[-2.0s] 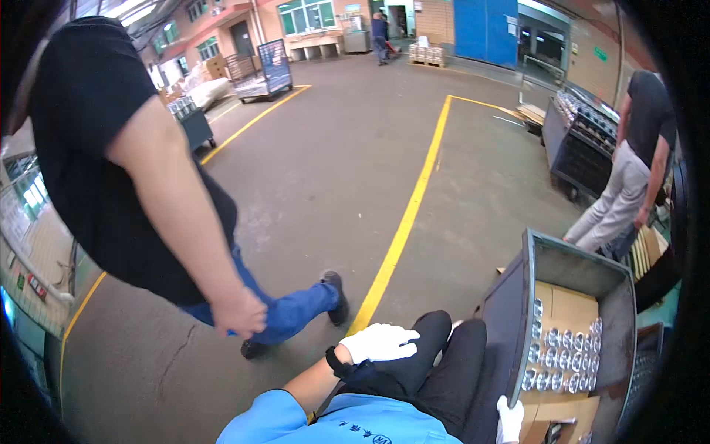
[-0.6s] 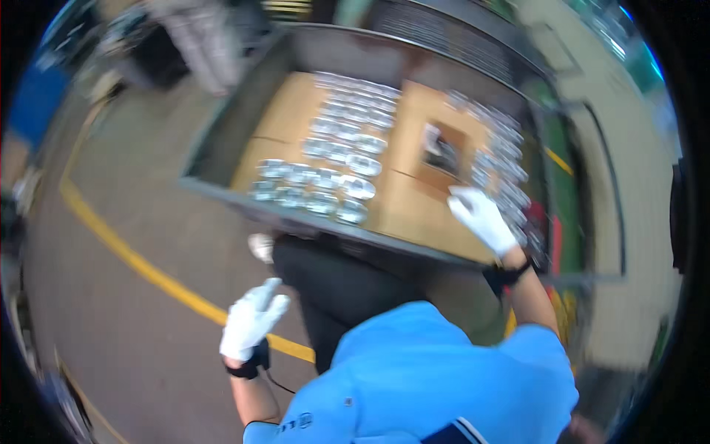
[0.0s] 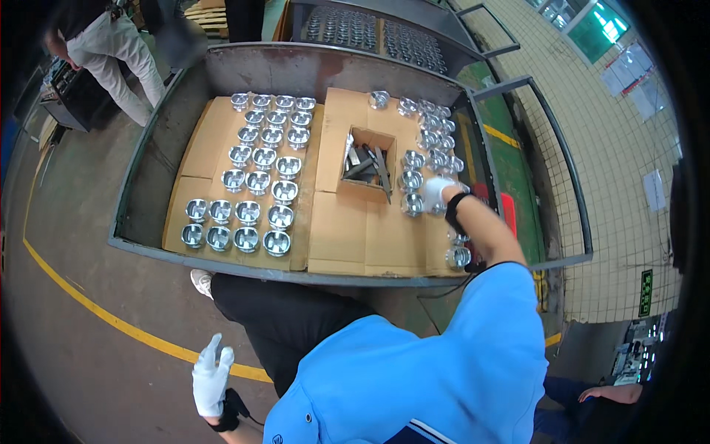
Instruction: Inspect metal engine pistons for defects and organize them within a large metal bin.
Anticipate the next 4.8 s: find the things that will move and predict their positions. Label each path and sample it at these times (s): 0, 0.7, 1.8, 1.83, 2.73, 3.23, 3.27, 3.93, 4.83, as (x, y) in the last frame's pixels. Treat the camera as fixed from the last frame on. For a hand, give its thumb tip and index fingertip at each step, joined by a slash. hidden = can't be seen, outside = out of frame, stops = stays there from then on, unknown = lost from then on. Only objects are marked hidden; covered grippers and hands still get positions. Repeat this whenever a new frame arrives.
silver metal piston: (413, 204) (402, 221) (209, 321) (209, 321) (177, 346) (176, 354) (177, 355) (186, 355) (195, 328)
left hand: (229, 353)/(216, 338) (247, 320)/(237, 299) (183, 346)/(216, 323) (179, 345)/(216, 318) (160, 349)/(168, 308) (154, 382)/(153, 324) (154, 383)/(153, 325) (230, 374)/(146, 348) (173, 351)/(162, 324)
right hand: (425, 208)/(429, 199) (411, 226)/(405, 230) (223, 329)/(209, 321) (219, 323)/(208, 321) (210, 384)/(164, 345) (206, 377)/(151, 306) (206, 374)/(151, 307) (212, 346)/(159, 325) (217, 333)/(176, 310)

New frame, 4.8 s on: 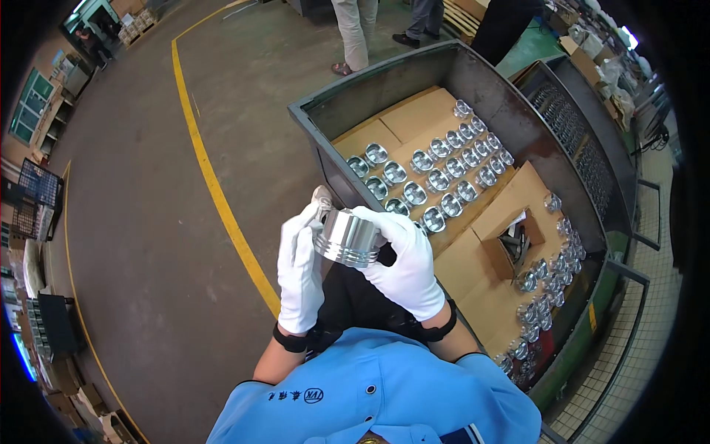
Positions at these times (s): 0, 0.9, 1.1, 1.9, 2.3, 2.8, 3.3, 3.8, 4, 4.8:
silver metal piston: (348, 238) (326, 234) (327, 236) (316, 256) (327, 247) (306, 254) (294, 256) (304, 243) (304, 256) (310, 244)
left hand: (305, 234)/(313, 206) (284, 239)/(332, 205) (298, 256)/(315, 200) (340, 290)/(307, 207) (354, 273)/(307, 208) (299, 296)/(317, 227) (271, 290)/(312, 217) (318, 280)/(282, 210) (330, 289)/(275, 220) (332, 284)/(283, 210)
right hand: (360, 257)/(359, 211) (343, 257)/(352, 202) (347, 257)/(354, 199) (331, 298)/(343, 231) (336, 290)/(360, 205) (329, 319)/(339, 240) (326, 327)/(327, 250) (330, 306)/(347, 220) (327, 306)/(340, 224) (325, 284)/(342, 204)

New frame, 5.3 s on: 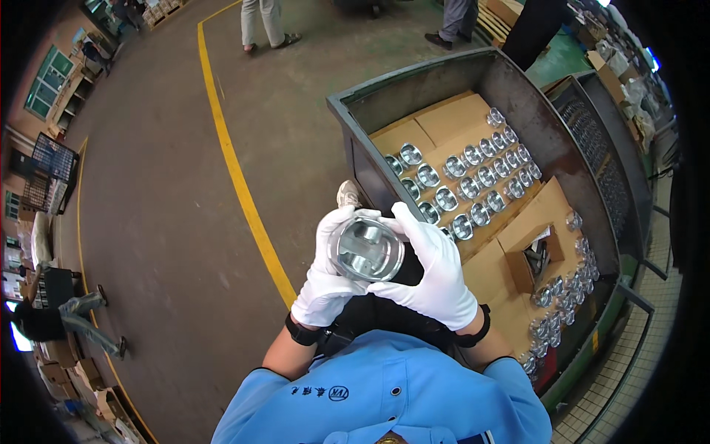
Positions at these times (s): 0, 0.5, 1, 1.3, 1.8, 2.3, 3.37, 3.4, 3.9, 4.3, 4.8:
silver metal piston: (367, 250) (436, 231) (526, 113) (464, 106) (430, 147) stops
silver metal piston: (539, 327) hidden hidden hidden hidden hidden (541, 326) (542, 327) (535, 320) (533, 317) (528, 316)
left hand: (374, 291)/(346, 206) (439, 269)/(440, 191) (441, 243)/(442, 227) (440, 217)/(426, 221) (439, 219)/(423, 224) (436, 218)/(421, 225) (422, 206)/(408, 214) (424, 206)/(410, 216) (440, 211)/(423, 219) stops
right hand: (370, 284)/(400, 202) (432, 241)/(427, 199) (523, 130)/(524, 95) (455, 110)/(463, 103) (422, 151)/(434, 143) (446, 137)/(454, 121) (524, 318)/(527, 320) (527, 318)/(530, 320) (537, 310)/(535, 323) (529, 299)/(533, 308) (520, 304)/(520, 310)

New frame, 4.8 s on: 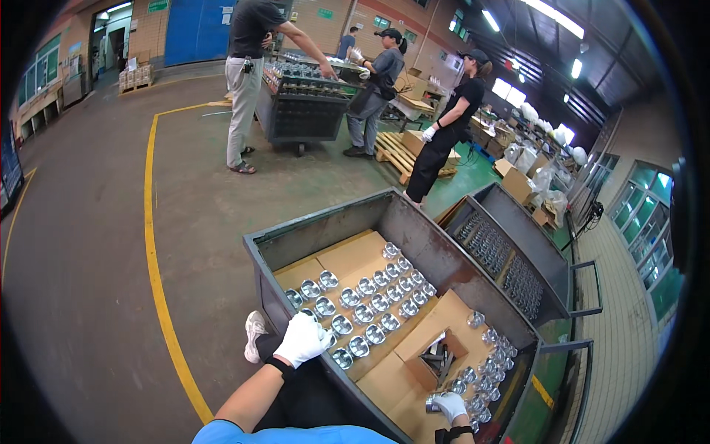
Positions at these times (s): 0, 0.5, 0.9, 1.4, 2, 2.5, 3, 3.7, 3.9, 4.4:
silver metal piston: (436, 403) (410, 377) (364, 347) (360, 348) (369, 344) (366, 345) (351, 344) (332, 351) (323, 351) (294, 349)
left hand: (333, 334)/(319, 341) (332, 335)/(318, 342) (328, 337)/(314, 342) (319, 335)/(307, 343) (311, 336)/(301, 342) (312, 336)/(302, 341) (319, 336)/(306, 341) (307, 365)/(308, 336) (300, 368)/(301, 338) (267, 330)/(304, 329)
right hand: (433, 399)/(435, 404) (427, 370)/(415, 365) (378, 346)/(364, 335) (354, 355)/(351, 340) (365, 352)/(369, 342) (363, 352)/(366, 343) (360, 350)/(355, 336) (327, 365)/(331, 340) (321, 365)/(323, 340) (316, 355)/(297, 334)

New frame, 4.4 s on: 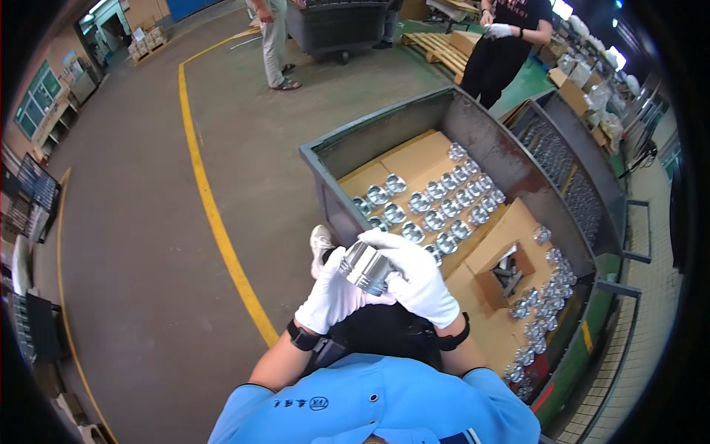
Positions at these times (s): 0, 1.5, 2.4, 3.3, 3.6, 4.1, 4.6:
silver metal piston: (367, 268) (330, 269) (341, 277) (344, 282) (347, 286) (336, 276) (298, 267)
left hand: (336, 248)/(376, 243) (289, 270)/(317, 231) (332, 292)/(321, 238) (363, 310)/(309, 246) (376, 315)/(312, 250) (311, 282)/(334, 240) (269, 268)/(294, 234)
right hand: (392, 272)/(371, 250) (346, 292)/(365, 229) (356, 293)/(358, 247) (359, 300)/(365, 252) (358, 303)/(365, 257) (411, 280)/(418, 244) (537, 261)/(547, 243)

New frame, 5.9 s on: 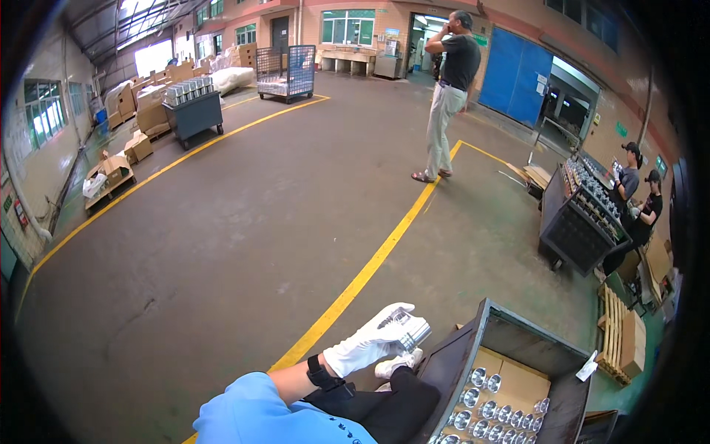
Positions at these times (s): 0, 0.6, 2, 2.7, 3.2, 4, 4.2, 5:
silver metal piston: (406, 331) (433, 353) (433, 376) (438, 395) (440, 397) (443, 384) stops
small dark deburring tool: hidden outside outside (458, 382) (443, 423) (439, 408) hidden hidden
left hand: (400, 329)/(413, 310) (429, 348)/(444, 329) (426, 366)/(449, 358) (429, 405)/(448, 387) (440, 377)/(455, 381) (441, 376)/(457, 358) (437, 359)/(457, 363) (408, 413)/(444, 344)
right hand: outside (500, 443)/(515, 436) outside (419, 406)/(467, 390) (424, 405)/(457, 394) (429, 393)/(463, 384) (426, 392)/(462, 386) (436, 401)/(475, 377)

